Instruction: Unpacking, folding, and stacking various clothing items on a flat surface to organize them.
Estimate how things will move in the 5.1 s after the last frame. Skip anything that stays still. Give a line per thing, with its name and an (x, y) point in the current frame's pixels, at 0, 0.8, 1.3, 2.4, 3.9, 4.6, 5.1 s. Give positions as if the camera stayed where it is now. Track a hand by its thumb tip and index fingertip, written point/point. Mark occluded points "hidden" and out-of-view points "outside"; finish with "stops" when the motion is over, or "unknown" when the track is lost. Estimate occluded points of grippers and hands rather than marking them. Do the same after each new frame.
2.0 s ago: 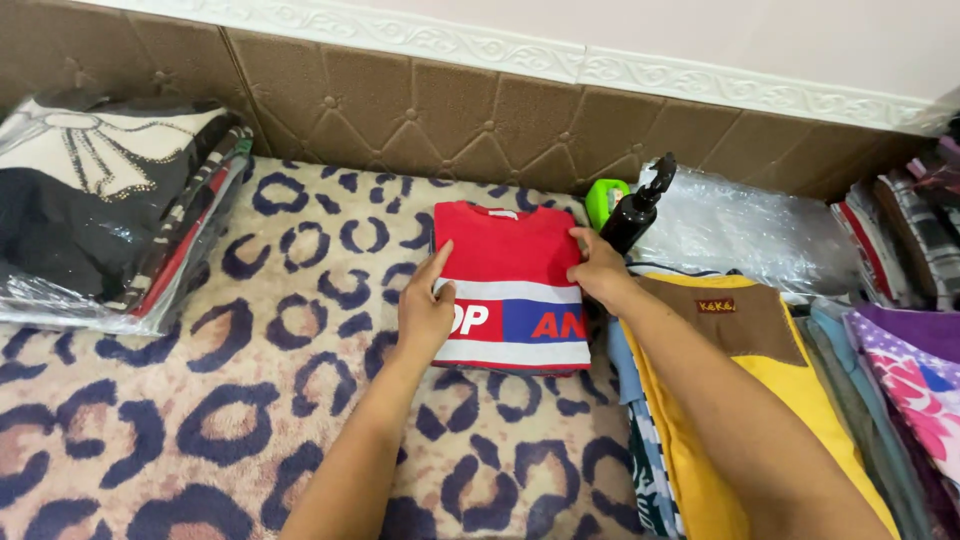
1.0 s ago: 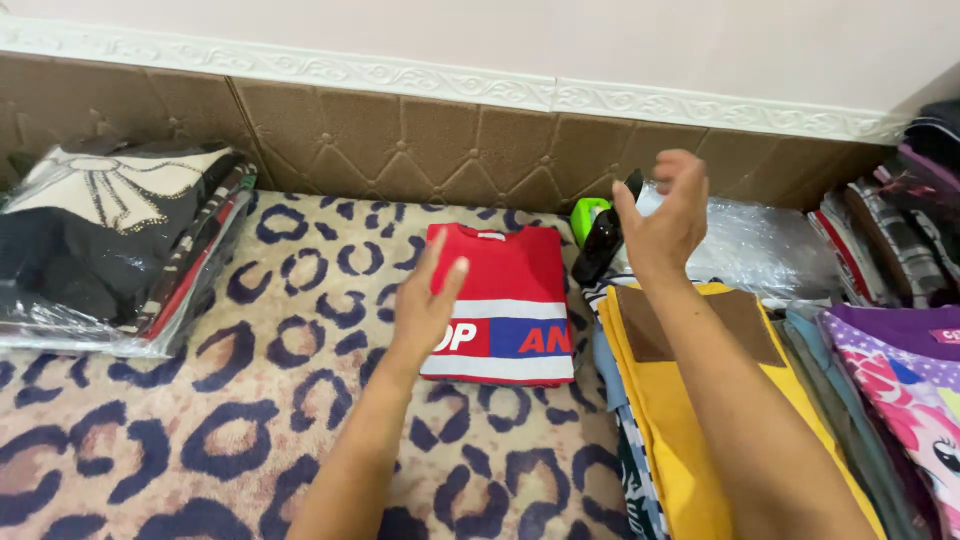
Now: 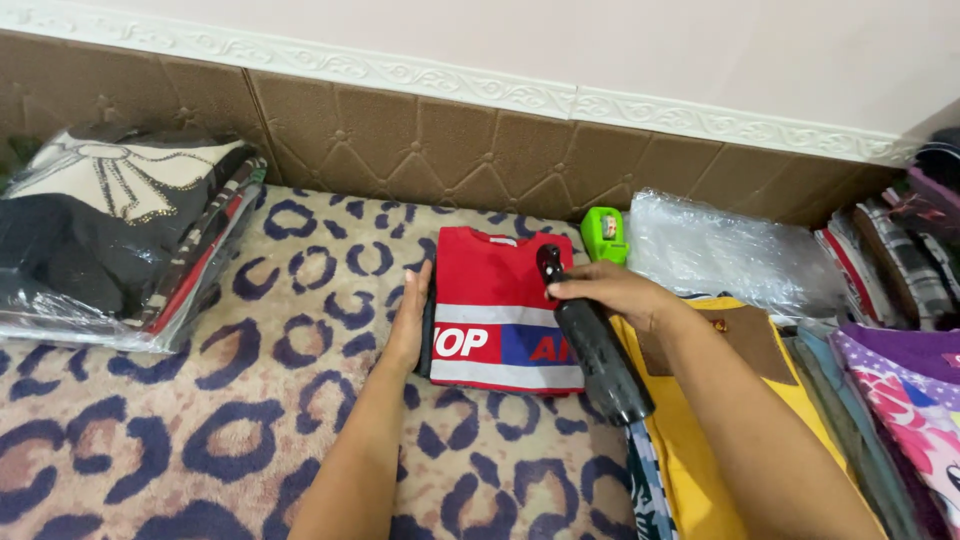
black spray bottle: (597, 345) (616, 250) (621, 244) stops
yellow shirt with brown panel: (727, 413) (727, 413) (753, 438) (771, 442) (509, 303) (510, 303) (461, 288)
right hand: (555, 293)/(552, 303) (618, 226)/(653, 200) (734, 340)/(706, 304) (790, 338)/(781, 309) (559, 272)/(570, 229) (570, 276)/(566, 245) (538, 246)/(527, 213)

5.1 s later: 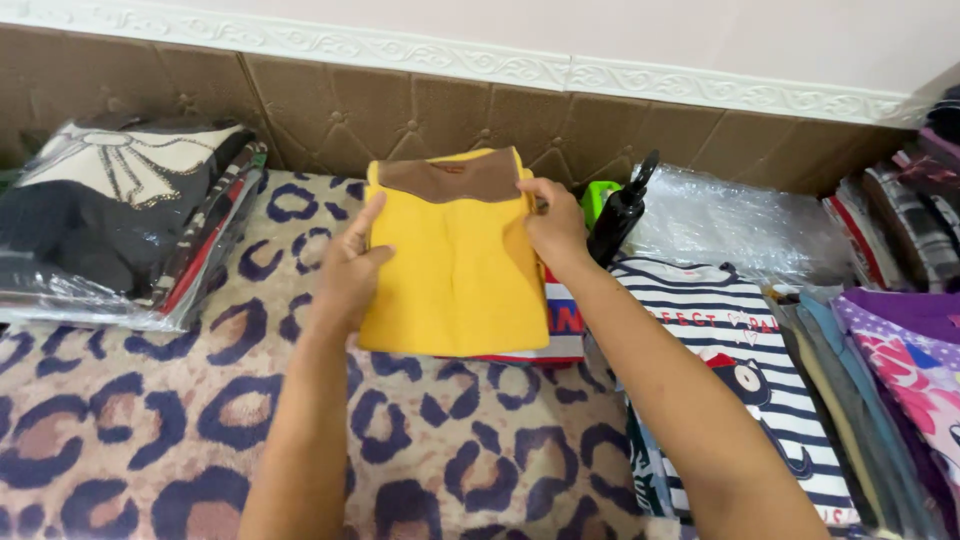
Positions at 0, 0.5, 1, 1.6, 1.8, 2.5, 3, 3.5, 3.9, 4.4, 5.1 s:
red shirt with white and blue lettered band: (559, 318) (559, 318) (559, 318) (559, 318) (559, 318) (559, 318) (559, 318) (506, 283) (470, 282) (305, 334) (316, 339)
black spray bottle: (619, 214) (619, 214) (604, 206) (448, 391) (450, 354) (628, 227) (624, 218) stops
yellow shirt with brown panel: (453, 258) (328, 332) (314, 333) stops
left hand: (390, 252)/(384, 200) (276, 335)/(258, 303) (362, 298)/(326, 267) (213, 294)/(258, 267) (218, 292)/(262, 267) (433, 285)/(405, 271) (459, 278)/(430, 292) (460, 281)/(462, 280) (419, 279)/(415, 264) (254, 354)/(234, 326) (274, 351)/(208, 326)
right hand: (534, 218)/(522, 186) (512, 198)/(538, 148) (606, 168)/(639, 126) (374, 353)/(393, 336) (389, 313)/(399, 289) (624, 194)/(669, 175) (579, 225)/(600, 194) (548, 276)/(552, 285) (517, 263)/(517, 268) (360, 324)/(371, 312) (373, 312)/(404, 308)

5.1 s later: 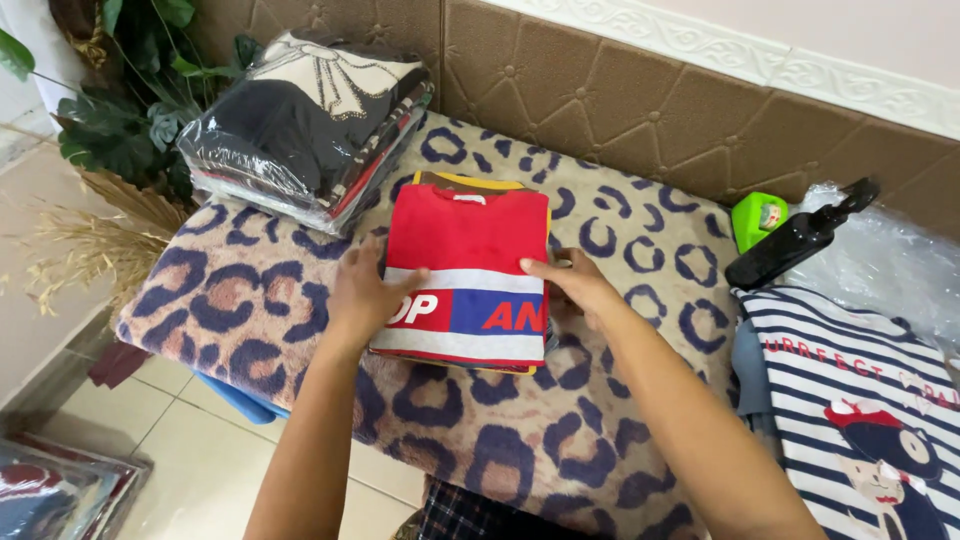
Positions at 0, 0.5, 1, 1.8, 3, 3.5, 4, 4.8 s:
red shirt with white and blue lettered band: (465, 274) (466, 274) (608, 235) (678, 264) stops
yellow shirt with brown panel: (468, 180) (470, 182) (619, 144) (692, 180) (697, 187) stops
navy and white striped cat shirt: (862, 423) (862, 423) (862, 423) (862, 423) (889, 452) outside (910, 442) outside
left hand: (422, 276)/(372, 238) (426, 249)/(413, 258) (568, 199)/(560, 200) (643, 226)/(622, 167) (805, 333)/(781, 322) (850, 339)/(836, 287) (822, 288)/(821, 295) outside
right hand: (523, 264)/(541, 269) (520, 251)/(525, 257) (661, 232)/(673, 229) (729, 276)/(753, 254) (930, 371)/(931, 353) outside outside outside

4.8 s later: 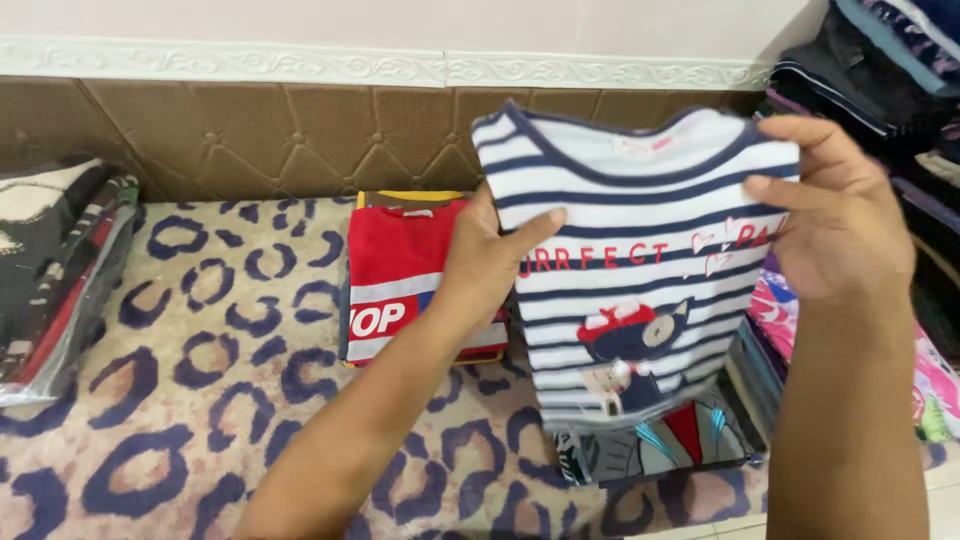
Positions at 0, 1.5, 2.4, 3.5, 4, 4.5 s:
navy and white striped cat shirt: (627, 278) (412, 257) (415, 261) (416, 261) (426, 272) (425, 272)
left hand: (559, 216)/(549, 187) (353, 194)/(360, 153) (355, 192)/(345, 166) (412, 345)/(426, 300) (401, 258)/(372, 215) (358, 189)/(338, 187)
right hand: (755, 182)/(767, 137) (470, 180)/(469, 150) (480, 168)/(486, 159) (459, 193)/(462, 194) (469, 193)/(468, 202) (464, 188)/(479, 195)

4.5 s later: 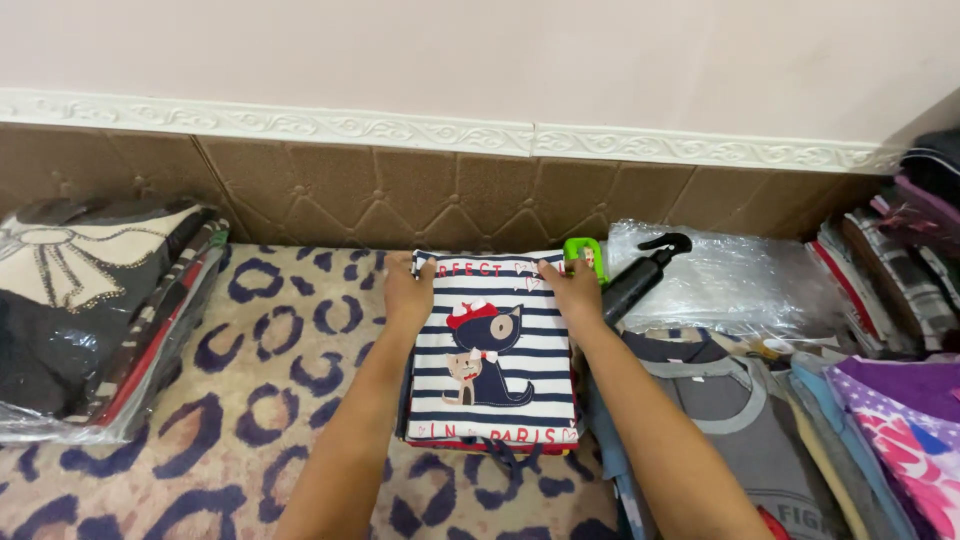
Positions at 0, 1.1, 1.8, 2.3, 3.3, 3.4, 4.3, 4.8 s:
black spray bottle: (636, 280) (636, 280) (625, 299) (605, 305) (598, 309) (598, 307) (619, 304) (619, 304)
gray graphic T-shirt: (727, 450) (727, 450) (727, 450) (727, 450) (727, 450) (727, 450) outside outside
left hand: (432, 257)/(412, 251) (541, 381)/(510, 312) (403, 294)/(422, 281) (387, 291)/(414, 276) (388, 292)/(416, 277) (389, 293)/(416, 278) (621, 390)/(622, 351) (663, 407)/(666, 384)
right hand: (541, 264)/(554, 270) (515, 293)/(523, 270) (634, 272)/(674, 263) (626, 242)/(644, 214) (606, 263)/(641, 239) (604, 270)/(639, 246) (743, 395)/(715, 356) (753, 385)/(730, 354)

